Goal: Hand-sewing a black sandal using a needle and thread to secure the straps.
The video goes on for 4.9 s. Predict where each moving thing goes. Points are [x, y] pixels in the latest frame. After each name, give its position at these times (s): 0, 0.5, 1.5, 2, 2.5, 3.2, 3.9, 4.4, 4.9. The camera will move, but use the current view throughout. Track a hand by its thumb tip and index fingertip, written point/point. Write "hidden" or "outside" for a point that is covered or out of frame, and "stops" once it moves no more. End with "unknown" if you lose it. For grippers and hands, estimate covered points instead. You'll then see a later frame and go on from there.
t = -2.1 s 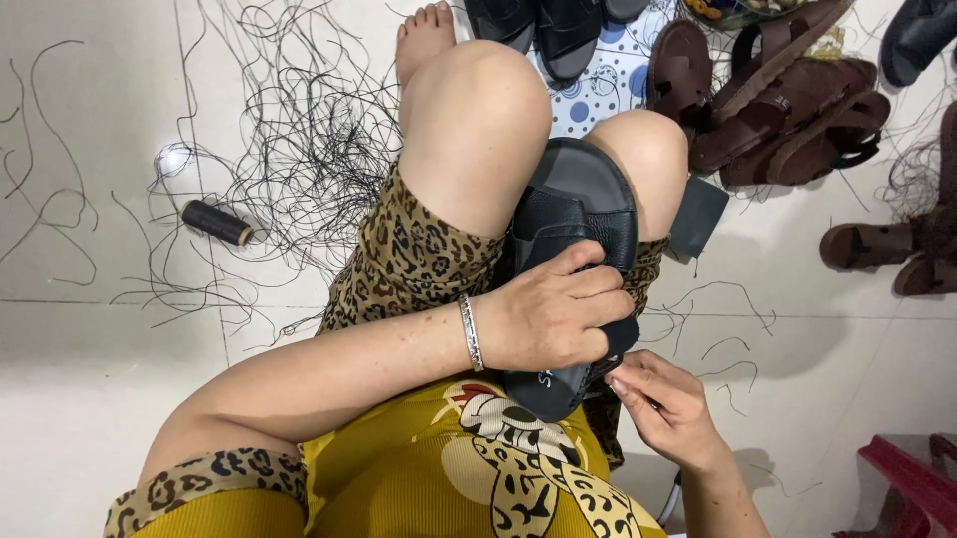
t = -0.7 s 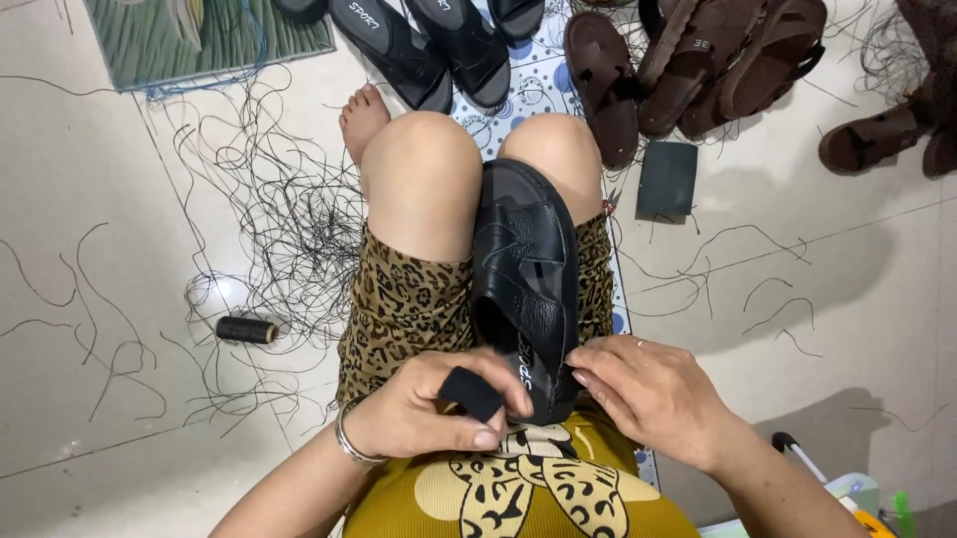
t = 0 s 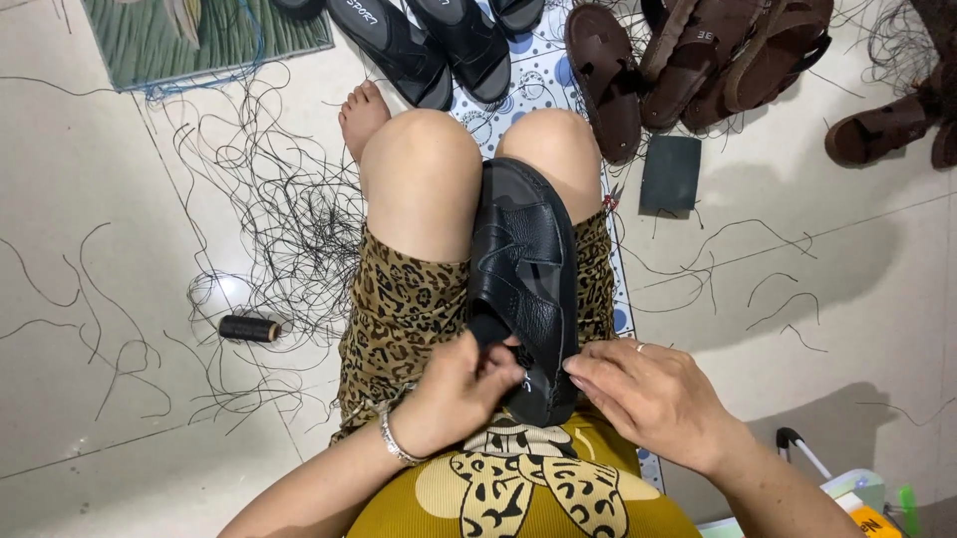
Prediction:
black slide sandal: [523, 290] [524, 295] [518, 280] [518, 298] [504, 301] [504, 301] [524, 291] [516, 282] [508, 289]
wooden-handled sewing awl: [598, 374] [697, 400] [662, 372] [596, 371] [604, 357] [614, 337] [587, 353] [545, 358] [565, 350]
left hand: [515, 374]/[513, 356] [486, 350]/[482, 335] [521, 329]/[525, 313] [488, 379]/[490, 360] [430, 435]/[400, 447] [270, 253]/[304, 261] [501, 324]/[496, 326] [498, 317]/[489, 317] [467, 416]/[486, 387]
right hand: [583, 378]/[577, 361] [699, 422]/[676, 370] [639, 374]/[628, 365] [590, 348]/[580, 327] [947, 295]/[948, 274] [603, 314]/[596, 355] [611, 371]/[558, 342] [556, 364]/[556, 360] [572, 358]/[559, 343]

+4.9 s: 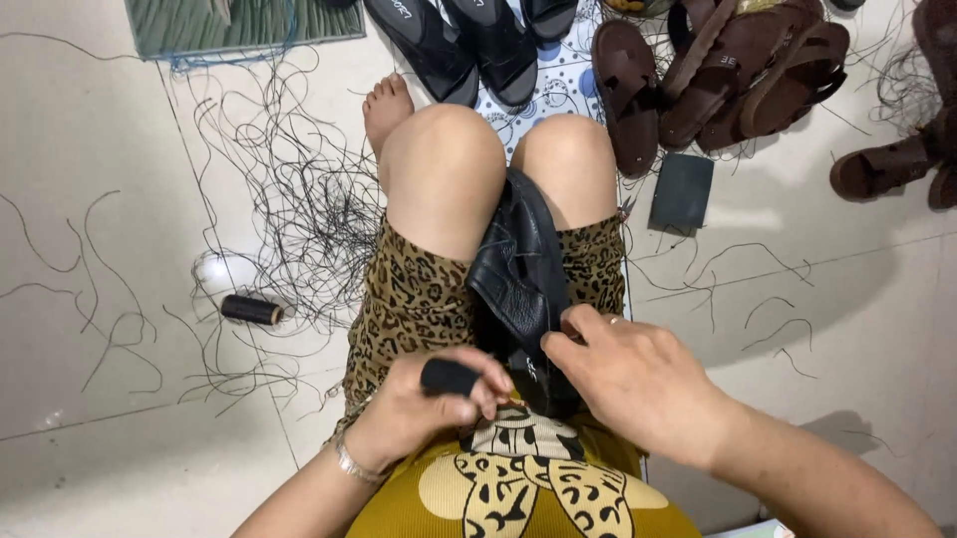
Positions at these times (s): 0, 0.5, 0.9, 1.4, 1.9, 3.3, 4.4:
black slide sandal: [520, 287] [522, 291] [529, 294] [527, 296] [527, 296] [536, 294] [540, 282]
wooden-handled sewing awl: [576, 351] [677, 381] [642, 371] [682, 334] hidden [601, 361] [612, 359]
left hand: [477, 412]/[496, 384] [487, 358]/[480, 328] [475, 357]/[476, 324] [440, 343]/[453, 330] [472, 372]/[435, 347] [552, 396]/[528, 279] [572, 366]/[542, 324]
right hand: [582, 360]/[570, 344] [702, 402]/[660, 364] [610, 381]/[606, 392] [666, 319]/[658, 304] [825, 297]/[839, 279] [619, 379]/[573, 348] [628, 378]/[585, 332]

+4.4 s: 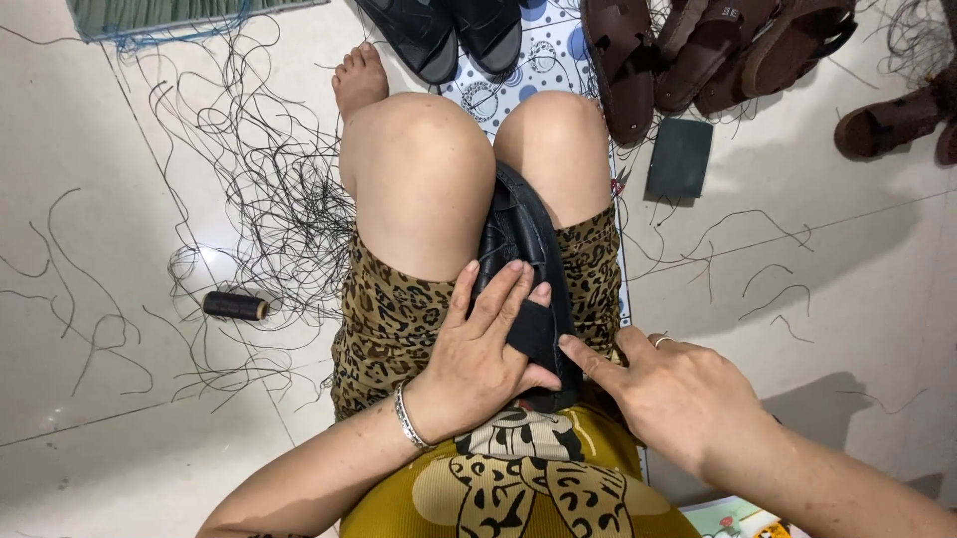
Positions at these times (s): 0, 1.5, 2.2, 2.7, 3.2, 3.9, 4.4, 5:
black slide sandal: [526, 284] [521, 279] [527, 280] [545, 250] [528, 262] [529, 264] [526, 270] [520, 262]
wooden-handled sewing awl: [604, 365] [637, 329] [608, 360] [633, 350] [637, 329] [632, 346] [634, 347] [622, 352]
left hand: [562, 377]/[529, 332] [480, 367]/[489, 350] [499, 367]/[500, 355] [563, 393]/[575, 283] [534, 327]/[529, 320] [558, 305]/[549, 303] [551, 310]/[537, 312] [546, 310]/[534, 313]
right hand: [621, 384]/[575, 336] [610, 337]/[603, 309] [590, 366]/[576, 342] [622, 356]/[593, 331] [626, 337]/[601, 317] [618, 345]/[599, 333] [620, 356]/[600, 342] [599, 355]/[599, 330]

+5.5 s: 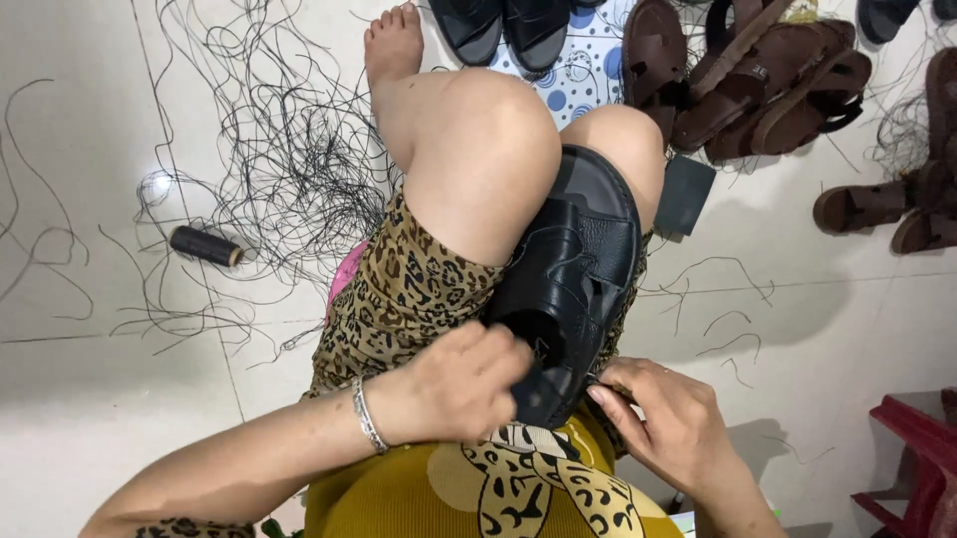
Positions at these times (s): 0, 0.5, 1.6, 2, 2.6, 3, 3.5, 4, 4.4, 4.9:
black slide sandal: [568, 284] [568, 282] [572, 284] [572, 293] [568, 280] [538, 302] [545, 310] [536, 322] [537, 322] [544, 313]
wooden-handled sewing awl: [619, 395] [622, 389] [620, 391] [662, 412] [645, 388] [636, 411] [647, 410] [653, 407] [657, 405] [617, 406]
left hand: [518, 396]/[485, 403] [505, 441]/[513, 430] [563, 397]/[547, 384] [526, 341]/[533, 329] [626, 343]/[610, 321] [578, 350]/[534, 328] [506, 391]/[490, 380] [489, 380]/[461, 377] [489, 375]/[453, 379] [477, 364]/[433, 381]
right hand: [597, 391]/[609, 379] [600, 386]/[602, 367] [601, 386]/[602, 372] [657, 437]/[650, 377] [632, 375]/[625, 381] [607, 414]/[605, 412] [620, 410]/[613, 412] [652, 372]/[638, 382] [667, 363]/[652, 372] [590, 412]/[577, 381]

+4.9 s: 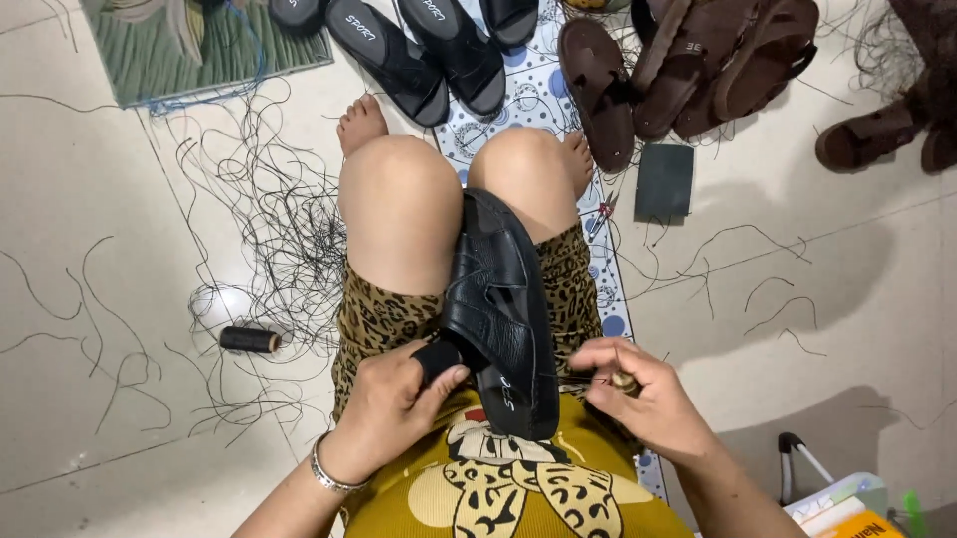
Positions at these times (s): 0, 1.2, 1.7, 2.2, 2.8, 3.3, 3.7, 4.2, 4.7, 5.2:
black slide sandal: [502, 311] [510, 319] [510, 319] [510, 319] [522, 317] [522, 316] [524, 319] [518, 318] [520, 323] [507, 306]
wooden-handled sewing awl: [613, 380] [771, 338] [619, 377] [609, 364] [594, 387] [610, 386] [592, 388] [590, 386] [701, 402] [663, 376]
left hand: [458, 371]/[424, 394] [434, 380]/[409, 407] [351, 334]/[416, 344] [221, 253]/[256, 293] [520, 345]/[537, 322] [546, 310]/[548, 303] [508, 346]/[495, 356] [496, 402]/[506, 392] [481, 367]/[482, 361] [557, 340]/[548, 339]
right hand: [586, 390]/[573, 365] [780, 314]/[789, 302] [632, 370]/[616, 352] [590, 355]/[595, 389] [602, 398]/[567, 370] [599, 403]/[580, 381] [577, 391]/[570, 374] [580, 393]/[572, 373] [674, 424]/[660, 362] [651, 390]/[641, 384]

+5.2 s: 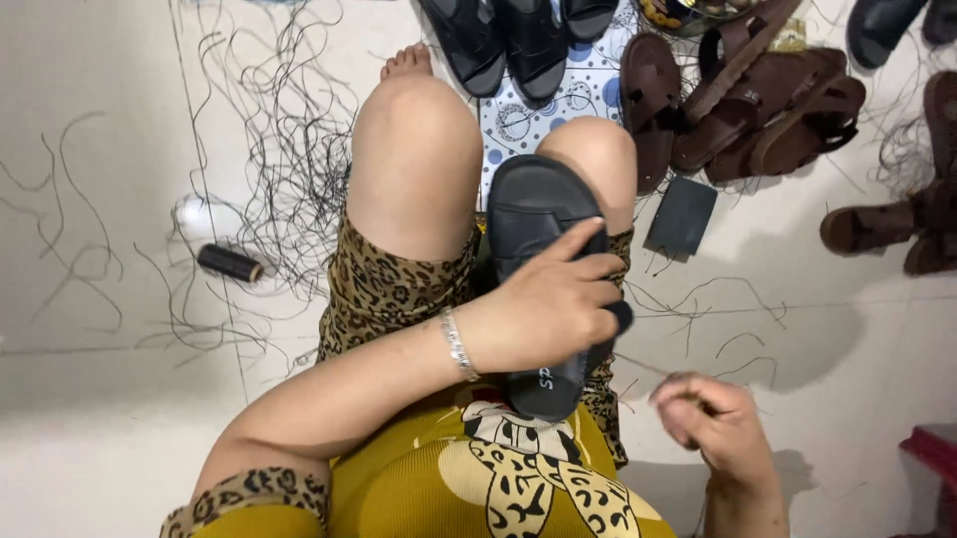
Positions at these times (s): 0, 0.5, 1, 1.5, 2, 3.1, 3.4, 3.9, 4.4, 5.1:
black slide sandal: [549, 284] [543, 293] [546, 299] [548, 298] [548, 298] [548, 298] [548, 298] [566, 295] [564, 287] [562, 288]
wooden-handled sewing awl: [673, 392] [725, 409] [673, 397] [624, 398] hidden [659, 373] [677, 378] [616, 372] [617, 372] [648, 360]
left hand: [596, 328]/[587, 326] [528, 337]/[558, 312] [495, 367]/[489, 349] [480, 333]/[468, 338] [342, 237]/[330, 244] [348, 270]/[359, 299] [467, 335]/[422, 214] [564, 398]/[555, 279] [580, 385]/[577, 289] [598, 310]/[587, 308]
right hand: [657, 402]/[648, 395] [744, 387]/[735, 385] [634, 388]/[635, 355] [616, 377]/[607, 348] [900, 378]/[929, 375] [669, 323]/[660, 318] [656, 375]/[664, 324] [620, 390]/[589, 354] [634, 390]/[594, 334] [642, 360]/[624, 345]

